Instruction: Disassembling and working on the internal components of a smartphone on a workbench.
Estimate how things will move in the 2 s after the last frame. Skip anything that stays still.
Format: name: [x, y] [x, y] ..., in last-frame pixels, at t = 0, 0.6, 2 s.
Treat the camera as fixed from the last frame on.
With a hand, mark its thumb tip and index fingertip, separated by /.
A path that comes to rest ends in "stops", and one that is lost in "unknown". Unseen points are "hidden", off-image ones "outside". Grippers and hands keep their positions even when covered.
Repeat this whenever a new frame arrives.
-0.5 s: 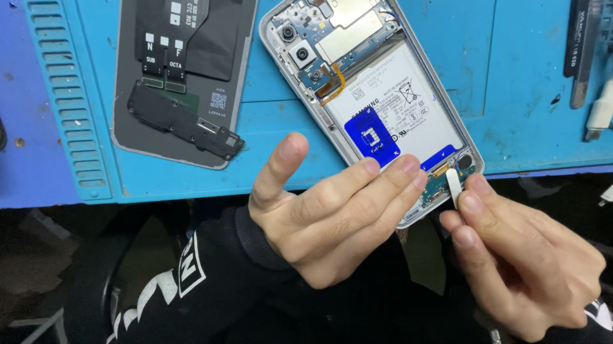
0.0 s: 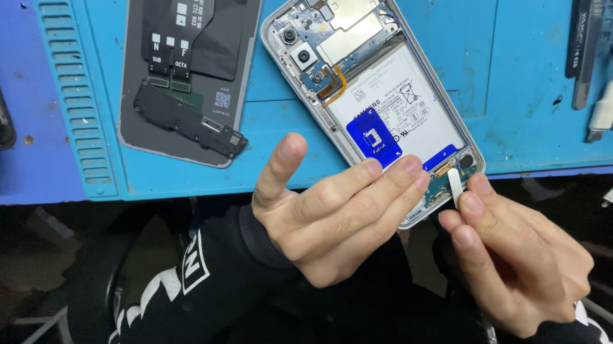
thin metal pry tool: [457, 191] [467, 195] outside
left hand: [387, 194]/[421, 175] [392, 200]/[425, 180] [428, 272]/[451, 238]
right hand: [449, 223]/[455, 220] [452, 225]/[463, 220] outside

